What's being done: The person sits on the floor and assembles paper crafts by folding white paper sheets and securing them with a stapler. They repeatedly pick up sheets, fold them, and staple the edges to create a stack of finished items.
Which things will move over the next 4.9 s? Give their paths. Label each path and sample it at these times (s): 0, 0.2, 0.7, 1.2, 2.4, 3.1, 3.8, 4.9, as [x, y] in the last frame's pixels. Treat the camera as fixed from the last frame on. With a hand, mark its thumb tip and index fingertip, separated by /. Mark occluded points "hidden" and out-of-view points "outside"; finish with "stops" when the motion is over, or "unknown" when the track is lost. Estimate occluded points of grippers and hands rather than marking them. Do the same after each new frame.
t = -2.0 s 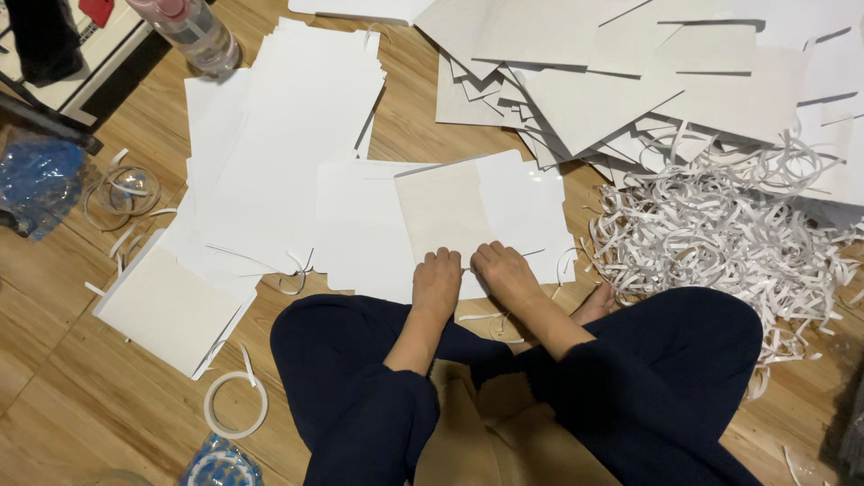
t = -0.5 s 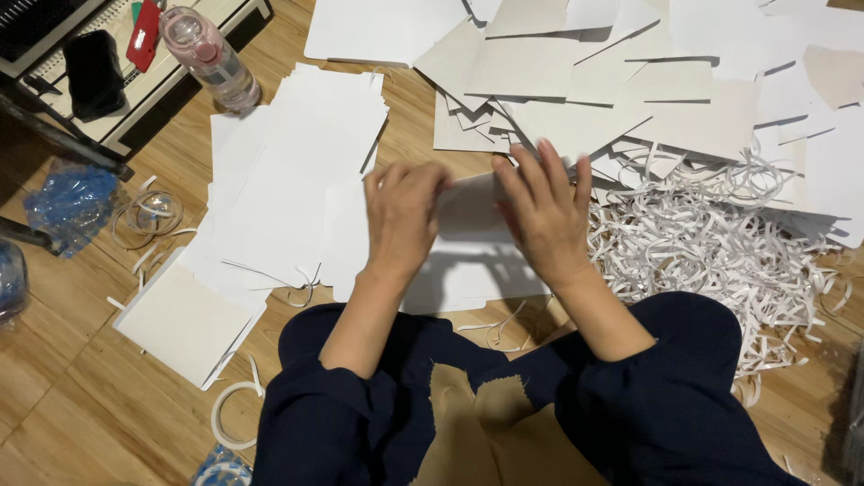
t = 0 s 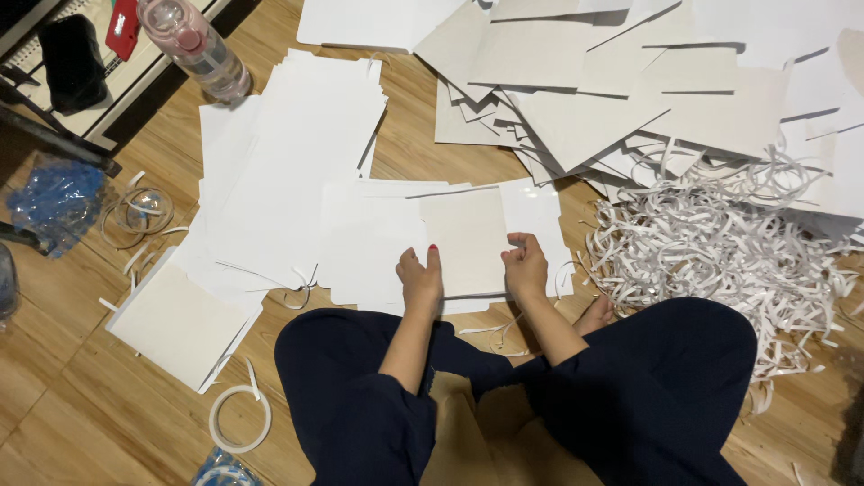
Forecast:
left hand: [433, 248]/[412, 252] [433, 224]/[433, 238] [471, 295]/[476, 210] [441, 286]/[442, 198] [432, 262]/[442, 193] [429, 269]/[440, 194] [432, 275]/[440, 196] [435, 280]/[441, 199]
right hand: [508, 255]/[511, 239] [492, 247]/[500, 239] [523, 234]/[534, 225] [471, 200]/[471, 200] [463, 190]/[466, 190] [466, 188]/[468, 187] [465, 188]/[468, 187] [483, 179]/[482, 177]

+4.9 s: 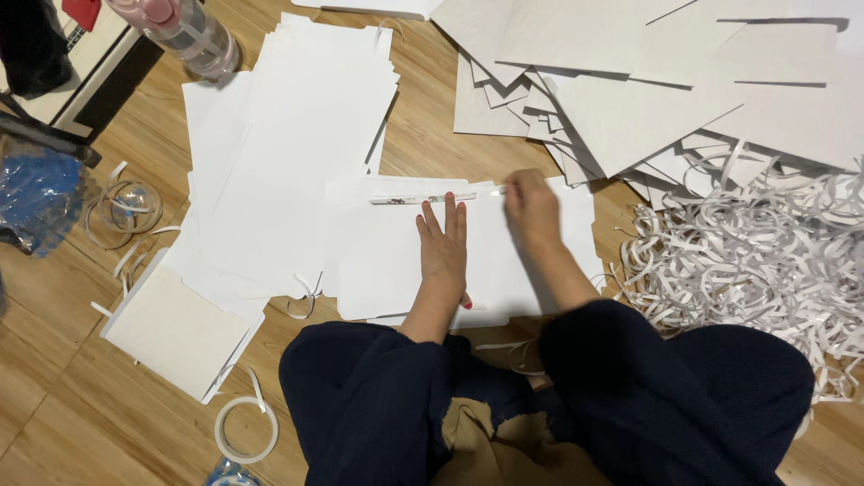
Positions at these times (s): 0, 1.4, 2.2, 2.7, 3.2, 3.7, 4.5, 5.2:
white and cream folded paper sheet: [471, 252] [485, 285] [478, 284] [483, 278] [495, 274] [462, 285] [412, 251] [416, 297]
left hand: [452, 299]/[461, 208] [452, 296]/[464, 211] [451, 296]/[463, 209] [466, 312]/[466, 214] [474, 314]/[476, 213] [460, 309]/[462, 215] [381, 313]/[374, 210] [359, 280]/[374, 219]
right hand: [510, 185]/[508, 183] [487, 305]/[495, 304] [605, 290]/[606, 274] [578, 252]/[574, 254] [566, 241]/[571, 246] [476, 250]/[468, 219] [390, 285]/[399, 228] [438, 339]/[454, 282]

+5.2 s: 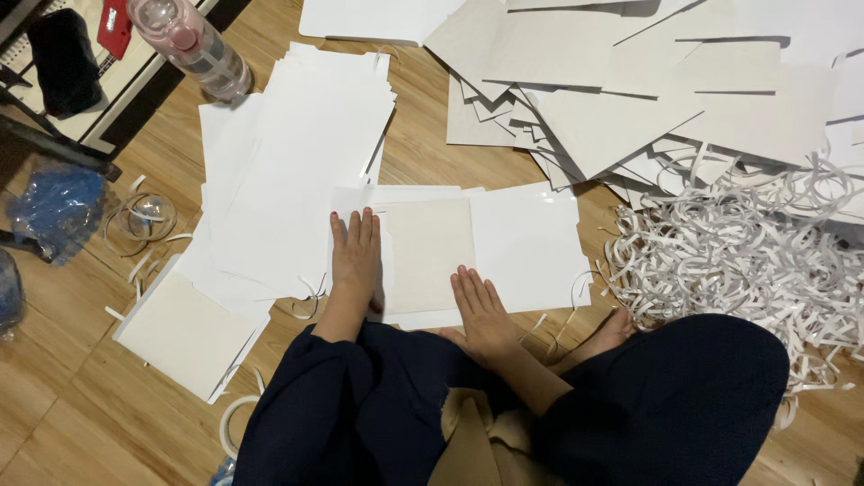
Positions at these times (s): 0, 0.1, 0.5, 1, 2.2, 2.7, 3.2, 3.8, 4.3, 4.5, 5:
white and cream folded paper sheet: [416, 258] [417, 258] [419, 256] [418, 258] [481, 51] stops
white and cream folded paper sheet: [506, 251] [506, 251] [506, 251] [506, 251] [457, 253] [443, 260] [427, 257] [420, 257] [419, 261] stops
left hand: [363, 277]/[377, 220] [372, 279]/[374, 222] [431, 268]/[387, 214] [420, 309]/[382, 219] [466, 310]/[447, 252] [412, 215]/[437, 232] [419, 247]/[400, 242] [446, 274]/[459, 225] [445, 297]/[458, 229] [445, 296]/[456, 230] [445, 298]/[434, 230]
right hand: [438, 333]/[453, 279] [439, 339]/[455, 282] [439, 340]/[456, 281] [472, 355]/[479, 300] [559, 249]/[564, 251] [443, 276]/[447, 275] [442, 255]/[456, 218] [450, 276]/[458, 229] [472, 250]/[486, 246] [475, 204]/[486, 199] [467, 298]/[480, 298]

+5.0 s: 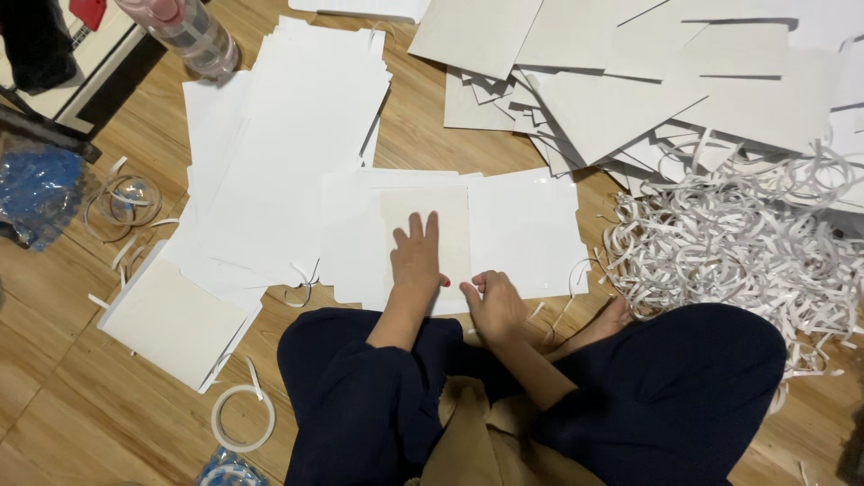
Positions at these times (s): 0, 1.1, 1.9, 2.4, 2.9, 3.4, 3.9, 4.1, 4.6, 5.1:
white and cream folded paper sheet: [414, 251] [487, 225] [496, 229] [499, 134] [475, 217] [471, 212] [469, 214] [467, 213] [467, 221] [468, 220]
left hand: [442, 286]/[431, 216] [465, 280]/[463, 276] [495, 268]/[494, 265] [426, 211]/[362, 173] [452, 282]/[460, 272] [474, 268]/[455, 264] [434, 281]/[412, 264] [448, 259]/[415, 254] [424, 263]/[409, 256] [511, 264]/[507, 258]
right hand: [464, 286]/[477, 286] [487, 281]/[491, 279] [539, 245]/[554, 216] [551, 174]/[552, 181] [474, 279]/[476, 280] [489, 263]/[492, 265] [548, 249]/[545, 244] [562, 257]/[547, 251] [523, 261]/[530, 259] [538, 254]/[537, 255]

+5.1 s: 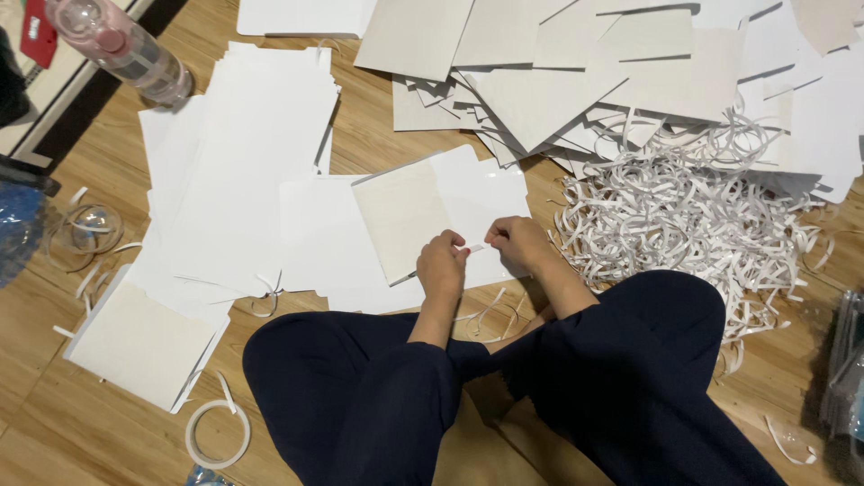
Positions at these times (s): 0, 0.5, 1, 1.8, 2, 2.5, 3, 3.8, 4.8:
left hand: [466, 253]/[461, 247] [468, 253]/[465, 252] [464, 256]/[467, 253] [459, 268]/[472, 248] [458, 268]/[473, 249] [460, 274]/[473, 250] [464, 281]/[469, 253] [398, 267]/[369, 264] [404, 235]/[381, 243]
right hand: [492, 241]/[491, 243] [489, 247]/[489, 248] [495, 258]/[492, 261] [498, 256]/[481, 251] [501, 261]/[482, 256] [500, 263]/[479, 254] [506, 274]/[481, 254] [501, 276]/[480, 254] [474, 246]/[477, 212]

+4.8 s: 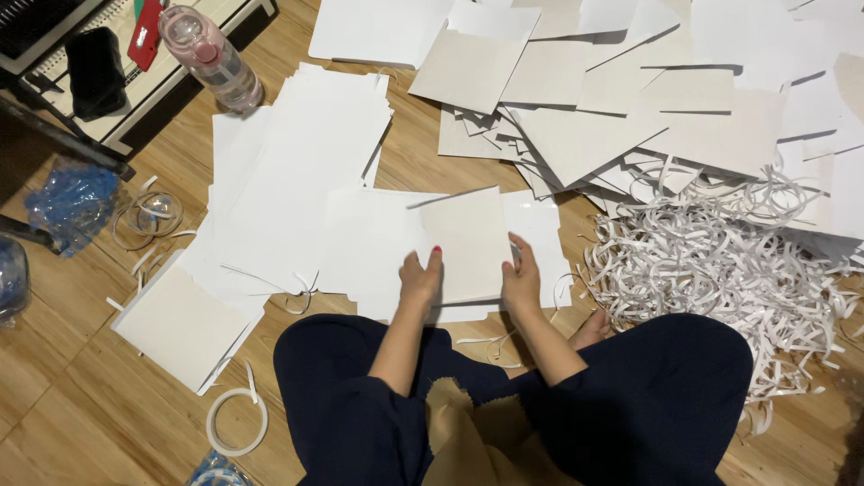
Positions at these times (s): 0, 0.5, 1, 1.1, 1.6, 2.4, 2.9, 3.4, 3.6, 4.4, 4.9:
white and cream folded paper sheet: [463, 246] [446, 223] [447, 246] [447, 247] [453, 245] stops
left hand: [437, 249]/[413, 255] [480, 251]/[490, 259] [454, 307]/[458, 218] [452, 303]/[454, 211] [452, 294]/[453, 210] [443, 295]/[452, 213] [441, 293]/[453, 213] [437, 285]/[454, 212] [437, 285]/[455, 212] [448, 296]/[454, 214] [449, 298]/[453, 214]
right hand: [504, 266]/[511, 234] [509, 200]/[498, 238] [519, 246]/[530, 230] [520, 253]/[533, 234] [503, 247]/[507, 235] [478, 292]/[486, 291] stops

